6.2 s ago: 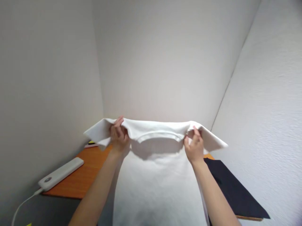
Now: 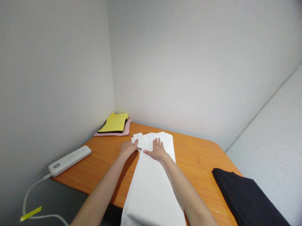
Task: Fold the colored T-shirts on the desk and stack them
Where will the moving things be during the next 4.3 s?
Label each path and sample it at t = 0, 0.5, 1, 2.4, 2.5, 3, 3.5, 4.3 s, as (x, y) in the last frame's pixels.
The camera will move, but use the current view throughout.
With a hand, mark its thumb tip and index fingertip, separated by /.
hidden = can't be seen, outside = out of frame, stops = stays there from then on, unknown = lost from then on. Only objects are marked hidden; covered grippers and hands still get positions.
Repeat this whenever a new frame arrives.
white T-shirt: (152, 176) (152, 169) (153, 171) (156, 172) (156, 172) (156, 170) (155, 177) (156, 178)
left hand: (137, 140)/(133, 146) (138, 143)/(139, 144) (141, 141)/(141, 135) (143, 154)/(146, 155) (143, 154)/(145, 156) (142, 150)/(145, 151) (144, 149)/(145, 151) (121, 219)/(123, 216)
right hand: (146, 150)/(155, 139) (144, 152)/(154, 140) (146, 149)/(154, 140) (159, 140)/(161, 140) (159, 142)/(162, 141) (159, 139)/(162, 138) (158, 147)/(163, 141) outside

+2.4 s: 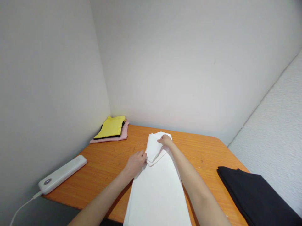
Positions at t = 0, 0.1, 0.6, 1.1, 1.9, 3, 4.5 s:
white T-shirt: (158, 177) (158, 177) (158, 174) (157, 183) (160, 197) hidden (172, 216)
left hand: (142, 160)/(145, 161) (142, 160)/(145, 161) (142, 155)/(145, 156) (144, 154)/(145, 155) outside outside (150, 182)/(144, 183)
right hand: (158, 142)/(161, 142) (159, 144)/(162, 142) (159, 140)/(162, 140) (158, 150)/(163, 142) outside outside (196, 225)/outside

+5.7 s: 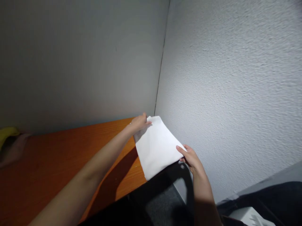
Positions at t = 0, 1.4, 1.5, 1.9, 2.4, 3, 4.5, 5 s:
white T-shirt: (158, 147) (155, 152) stops
yellow T-shirt: (7, 135) (7, 135) (7, 135) outside (45, 175) (42, 208) hidden (94, 181)
left hand: (151, 124)/(146, 119) (90, 145)/(86, 134) (39, 148)/(24, 138) outside outside outside unknown

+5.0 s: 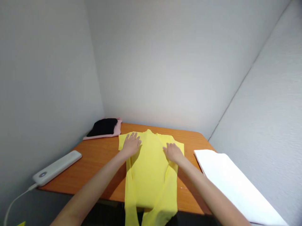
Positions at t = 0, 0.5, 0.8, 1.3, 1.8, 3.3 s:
left hand: (140, 139)/(139, 136) (139, 141)/(138, 136) (141, 147)/(141, 139) (129, 182)/(134, 168) (118, 178)/(120, 174) unknown
right hand: (166, 145)/(169, 142) (166, 145)/(171, 140) (168, 148)/(172, 143) (185, 186)/(187, 193) (193, 194)/(196, 196) (182, 137)/(184, 137)

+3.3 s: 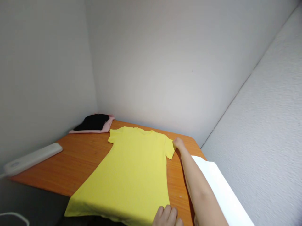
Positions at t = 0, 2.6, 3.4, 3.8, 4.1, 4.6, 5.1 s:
yellow T-shirt: (134, 173) (118, 173) (118, 176) (124, 175) (122, 175) (122, 181) (128, 170)
right hand: (172, 141)/(174, 142) (145, 132)/(148, 133) (149, 134)/(150, 133) (142, 142)/(144, 136) (127, 181)/(135, 165) (127, 182)/(135, 164) (128, 142)/(136, 135)

